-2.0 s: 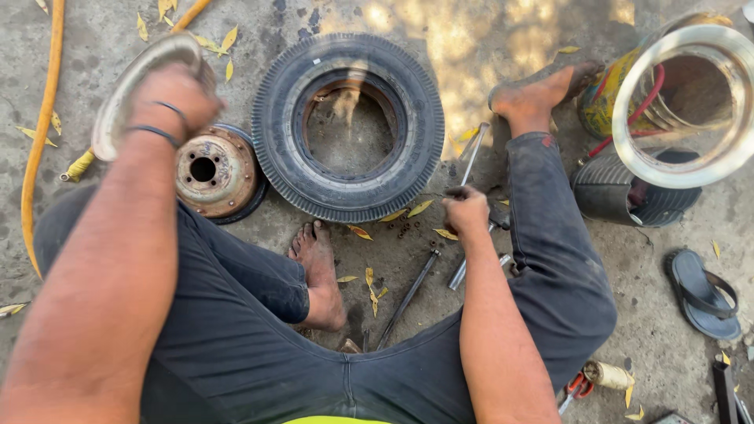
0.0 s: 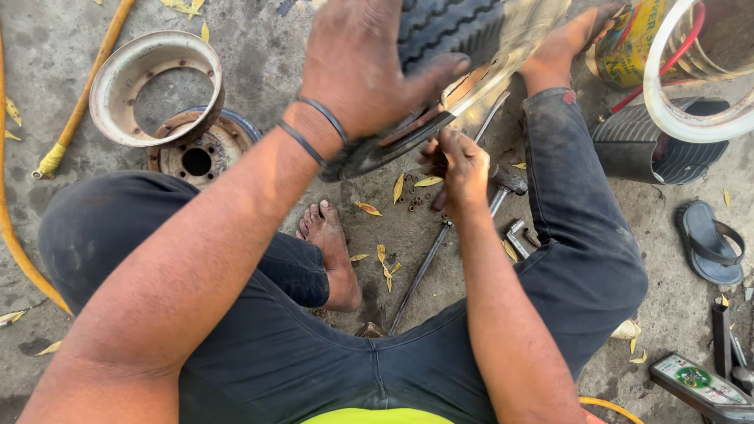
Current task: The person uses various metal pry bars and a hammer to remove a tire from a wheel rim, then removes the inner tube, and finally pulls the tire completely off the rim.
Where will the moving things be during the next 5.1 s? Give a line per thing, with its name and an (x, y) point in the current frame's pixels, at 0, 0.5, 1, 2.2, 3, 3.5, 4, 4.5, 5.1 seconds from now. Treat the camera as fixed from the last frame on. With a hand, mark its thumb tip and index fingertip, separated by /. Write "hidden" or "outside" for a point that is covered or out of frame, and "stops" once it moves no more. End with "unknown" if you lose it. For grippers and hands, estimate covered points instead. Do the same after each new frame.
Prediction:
black rubber tire: hidden (442, 73) (439, 46) (453, 51) (482, 33) (446, 25) (481, 64) (472, 60) (467, 114)
gray-black inner tube: hidden hidden hidden hidden hidden (421, 108) (432, 167) (434, 179) (464, 257)
right hand: (451, 130)/(433, 141) (491, 91)/(438, 66) (464, 89)/(406, 61) (444, 49)/(415, 35) (477, 78)/(460, 59) (449, 121)/(433, 109) (512, 90)/(474, 82) (511, 162)/(468, 143) (518, 256)/(494, 243)

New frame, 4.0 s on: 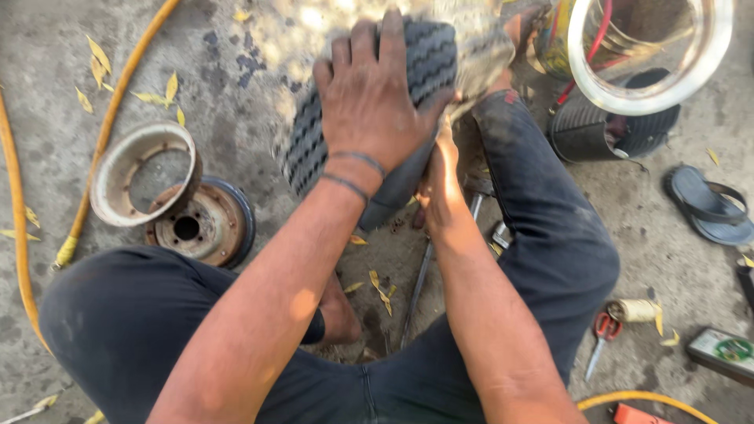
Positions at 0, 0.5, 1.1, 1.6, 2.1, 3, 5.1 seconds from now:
black rubber tire: (395, 94) (394, 88) (400, 134) (361, 108) (379, 134) (285, 136) (368, 124)
gray-black inner tube: (398, 188) (403, 199) (431, 267) (474, 304) (464, 286) (458, 281) hidden
left hand: (451, 92)/(390, 12) (453, 80)/(410, 33) (421, 182)/(378, 87) (302, 114)/(256, 70) (331, 191)/(286, 112) (167, 90)/(165, 99) unknown
right hand: (450, 105)/(419, 105) (468, 169)/(427, 160) (480, 256)/(454, 248) (589, 316)/(501, 308) (553, 281)/(480, 285) (543, 274)/(467, 276) (447, 208)/(442, 208)

